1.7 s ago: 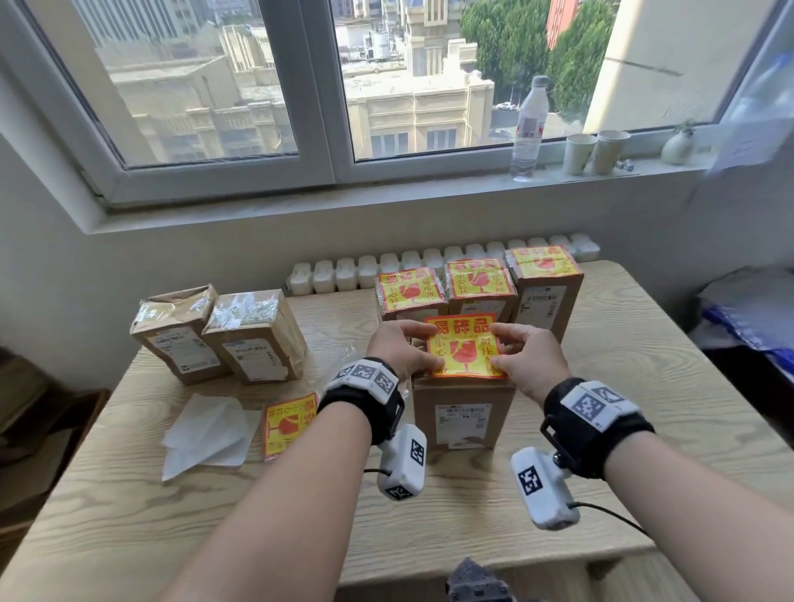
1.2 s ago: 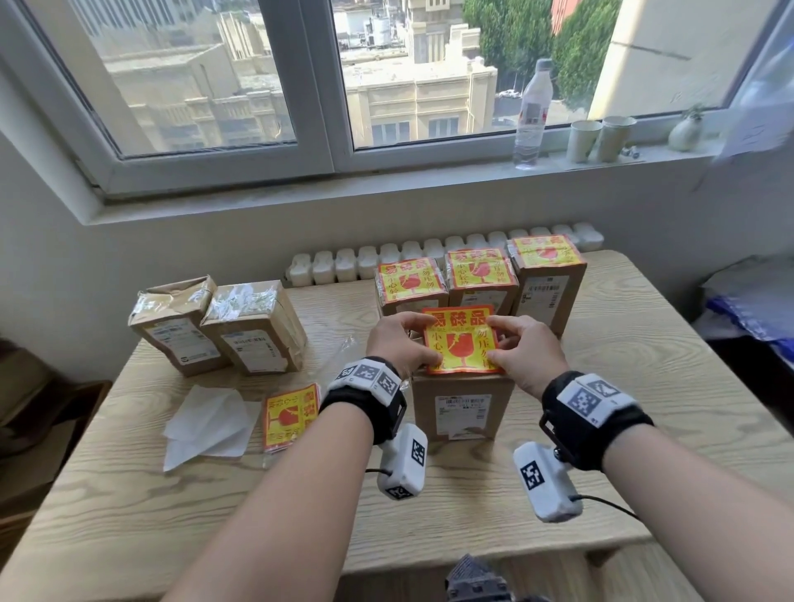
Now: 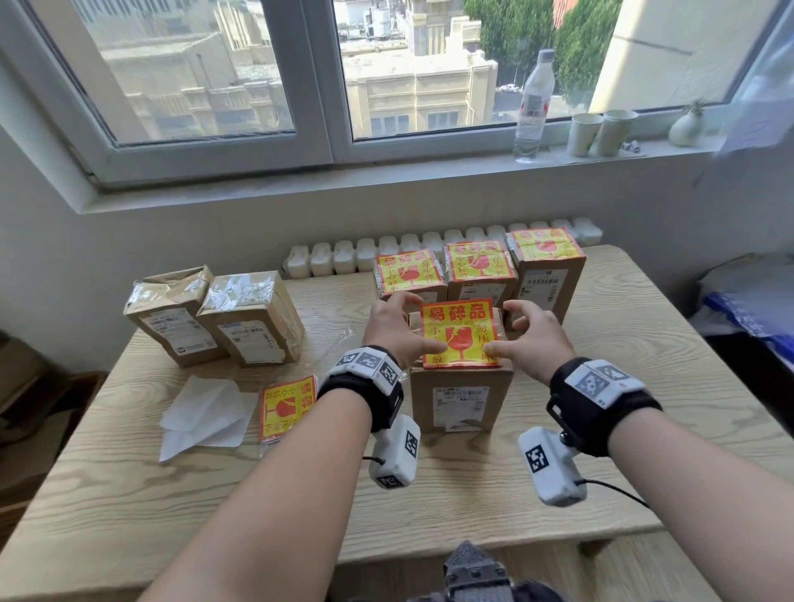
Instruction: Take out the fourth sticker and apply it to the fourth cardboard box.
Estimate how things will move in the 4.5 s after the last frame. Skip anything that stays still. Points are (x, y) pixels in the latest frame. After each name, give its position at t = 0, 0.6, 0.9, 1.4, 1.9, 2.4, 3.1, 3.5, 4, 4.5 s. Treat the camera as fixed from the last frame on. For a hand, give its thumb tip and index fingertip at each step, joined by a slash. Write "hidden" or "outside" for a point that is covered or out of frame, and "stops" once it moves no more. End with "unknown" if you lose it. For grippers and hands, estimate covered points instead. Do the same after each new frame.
large cardboard box: (460, 385) (460, 385) (461, 390) (465, 398) (462, 401) (470, 403) (407, 342) (304, 244) (315, 266) (331, 297)
yellow fragile sticker: (459, 335) (459, 338) (460, 351) (459, 355) (460, 361) (473, 361) (412, 288) (299, 199) (313, 235) (333, 267)
left hand: (451, 347)/(422, 303) (450, 330)/(421, 317) (443, 317)/(426, 329) (433, 321)/(421, 327) (414, 330)/(415, 317) (393, 340)/(414, 339) (366, 279)/(361, 278) (273, 227)/(250, 205) (301, 253)/(291, 245) (323, 285)/(318, 278)
right hand: (481, 344)/(504, 302) (466, 329)/(488, 308) (468, 317)/(487, 324) (483, 318)/(480, 338) (483, 322)/(480, 329) (491, 324)/(497, 331) (449, 259)/(452, 305) (338, 161)/(349, 204) (345, 235)/(358, 226) (359, 268)/(370, 257)

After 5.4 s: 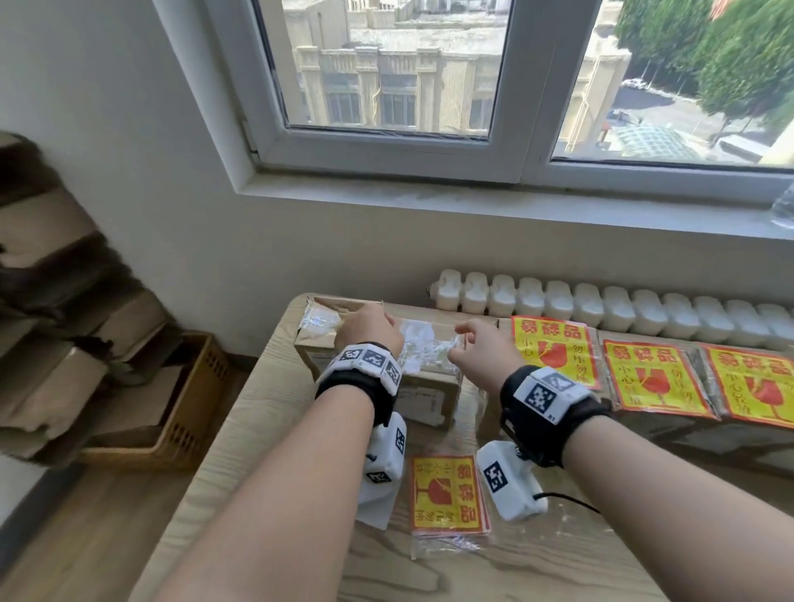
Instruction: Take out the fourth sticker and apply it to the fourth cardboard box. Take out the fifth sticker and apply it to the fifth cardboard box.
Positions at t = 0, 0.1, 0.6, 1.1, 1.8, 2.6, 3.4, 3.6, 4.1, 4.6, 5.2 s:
cardboard box with shiny taped top: (426, 366) (426, 366) (418, 367) (415, 376) (538, 497) (744, 578) (767, 565) stops
yellow fragile sticker: (445, 493) (445, 493) (445, 493) (445, 493) (445, 493) (445, 493) (445, 493) (445, 493) (445, 493) (447, 499) (500, 505)
clear plastic bag of stickers: (469, 499) (469, 499) (469, 499) (469, 499) (469, 499) (469, 499) (469, 499) (469, 499) (465, 502) (470, 504) (484, 509)
left hand: (387, 322)/(391, 321) (387, 322)/(391, 318) (394, 333)/(395, 323) (384, 331)/(379, 318) (510, 421)/(493, 402) (722, 559)/(700, 507) (466, 455)/(476, 450) (425, 470)/(432, 468) (411, 483)/(415, 486) (408, 477)/(408, 477) (432, 491)/(425, 484)
right hand: (453, 350)/(455, 327) (449, 357)/(455, 321) (444, 400)/(436, 320) (442, 400)/(444, 319) (600, 542)/(576, 412) outside (607, 493)/(587, 483) (570, 486)/(554, 482) (481, 517)/(481, 513) (468, 500)/(476, 504) (515, 499)/(520, 498)

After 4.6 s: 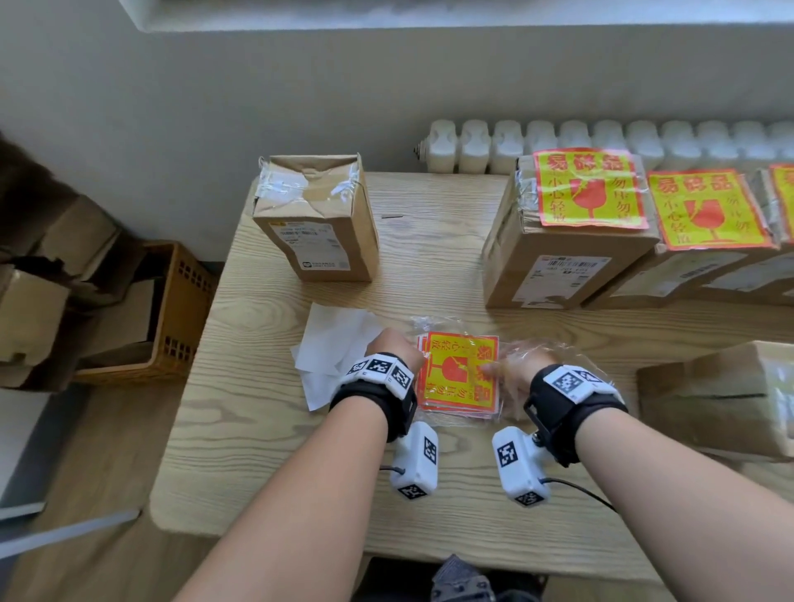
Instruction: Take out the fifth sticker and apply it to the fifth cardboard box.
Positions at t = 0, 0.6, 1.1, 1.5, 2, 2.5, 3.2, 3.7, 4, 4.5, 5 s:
yellow fragile sticker: (460, 370) (515, 366) (635, 341) (667, 407) (691, 425) (695, 427) (692, 426) (667, 441) (665, 416) (540, 363) (468, 341)
white sticker backing paper: hidden hidden hidden hidden hidden hidden hidden hidden (642, 449) (419, 376) (357, 352)
clear plastic bag of stickers: (484, 371) (518, 387) hidden hidden hidden hidden hidden hidden hidden hidden hidden
left hand: (416, 355)/(416, 354) (443, 365)/(434, 359) (534, 305)/(547, 296) (651, 330)/(648, 333) (650, 354)/(678, 380) (660, 359)/(682, 373) (694, 404)/(724, 352) (686, 400)/(690, 401) (623, 421)/(624, 386) (383, 351)/(392, 325) (327, 320)/(345, 318)
right hand: (481, 368)/(490, 371) (533, 361)/(537, 359) (652, 313)/(641, 311) (693, 363)/(682, 365) (701, 372)/(708, 357) (704, 371)/(692, 365) (699, 382)/(735, 392) (696, 388)/(736, 391) (684, 400)/(694, 339) (556, 335)/(543, 287) (468, 311)/(458, 284)

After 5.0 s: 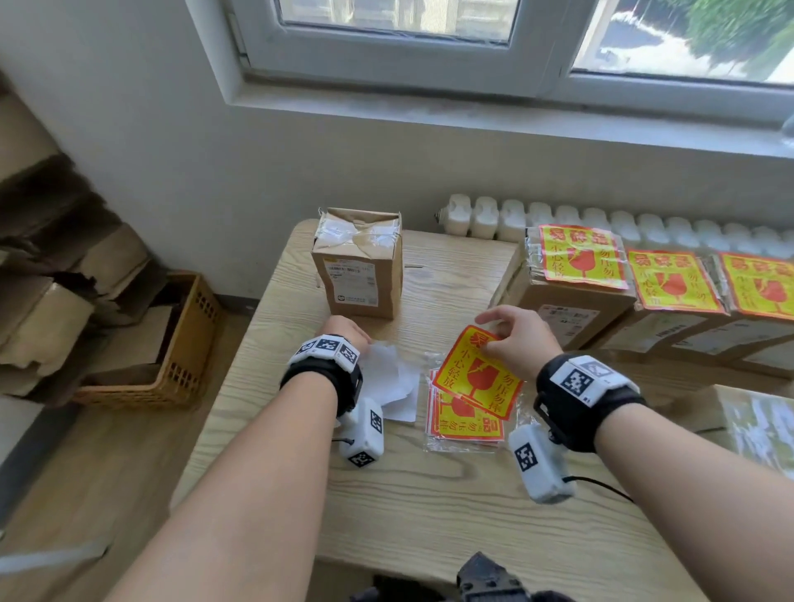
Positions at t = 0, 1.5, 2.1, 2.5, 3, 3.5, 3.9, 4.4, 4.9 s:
cardboard box with shiny taped top: (738, 428) (738, 428) (738, 428) (738, 428) (738, 428) (738, 428) (738, 428) (738, 428) (717, 452)
yellow fragile sticker: (480, 372) (752, 360) outside outside outside outside outside (790, 434) (783, 436)
left hand: (357, 345)/(372, 345) (686, 344)/(685, 342) (761, 415)/(771, 406) (775, 440)/(761, 404) (765, 433)/(768, 405) (762, 437)/(760, 414) (769, 448)/(745, 395) (781, 434)/(756, 360) (748, 427)/(704, 405)
right hand: (483, 345)/(475, 322) (774, 375)/outside outside outside outside outside outside outside outside

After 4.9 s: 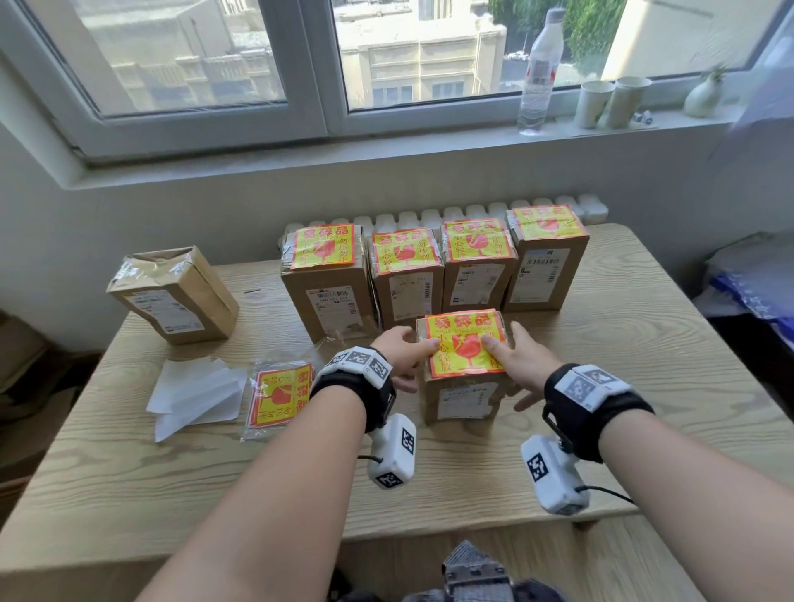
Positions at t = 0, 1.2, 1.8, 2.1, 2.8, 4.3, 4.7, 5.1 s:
cardboard box with shiny taped top: (464, 376) (190, 241) (249, 281) (259, 291) stops
cardboard box with creased top: (174, 294) (174, 294) (174, 294) (174, 294) (174, 294) (117, 292) (203, 328) (357, 325)
yellow fragile sticker: (466, 344) (159, 192) (232, 250) (246, 263) stops
left hand: (440, 344)/(427, 338) (131, 196)/(138, 202) (214, 256)/(218, 262) (233, 273)/(226, 280) (181, 254)/(193, 255) outside/(17, 270) (25, 263)/(72, 307) (275, 248)/(291, 277)
right hand: (478, 335)/(502, 328) (188, 185)/(212, 216) (261, 247)/(274, 264) (276, 259)/(282, 267) (239, 250)/(235, 261) (92, 290)/(115, 236) (165, 247)/(204, 252) (370, 237)/(369, 252)

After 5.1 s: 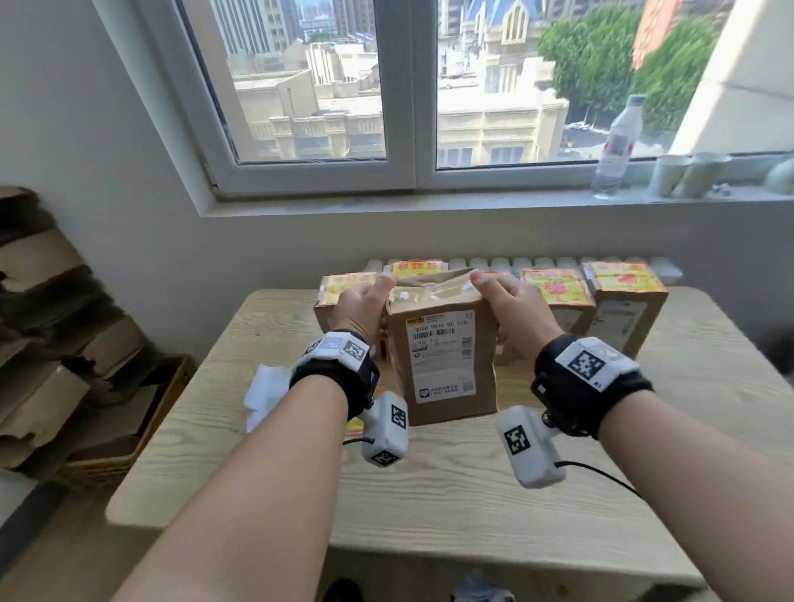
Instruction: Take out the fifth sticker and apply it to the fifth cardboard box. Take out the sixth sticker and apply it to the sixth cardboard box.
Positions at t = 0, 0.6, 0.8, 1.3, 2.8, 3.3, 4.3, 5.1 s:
cardboard box with creased top: (443, 348) (534, 386) (531, 395) (558, 375) stops
yellow fragile sticker: (355, 426) (355, 426) (355, 426) (355, 426) (376, 412) (409, 370) (432, 342) (406, 359)
clear plastic bag of stickers: (355, 431) (355, 431) (355, 431) (355, 431) (384, 402) (374, 396) (376, 388) (376, 388)
left hand: (399, 271)/(401, 297) (503, 359)/(493, 361) (502, 369)/(491, 371) (359, 358)/(364, 363) (335, 410)/(344, 407) (350, 394)/(349, 396) (385, 335)/(392, 337) (395, 330)/(401, 331)
right hand: (476, 269)/(468, 283) (567, 366)/(575, 355) (570, 380)/(576, 369) (452, 340)/(439, 340) (397, 406)/(408, 412) (429, 353)/(421, 352) (455, 315)/(450, 311) (396, 337)/(397, 330)

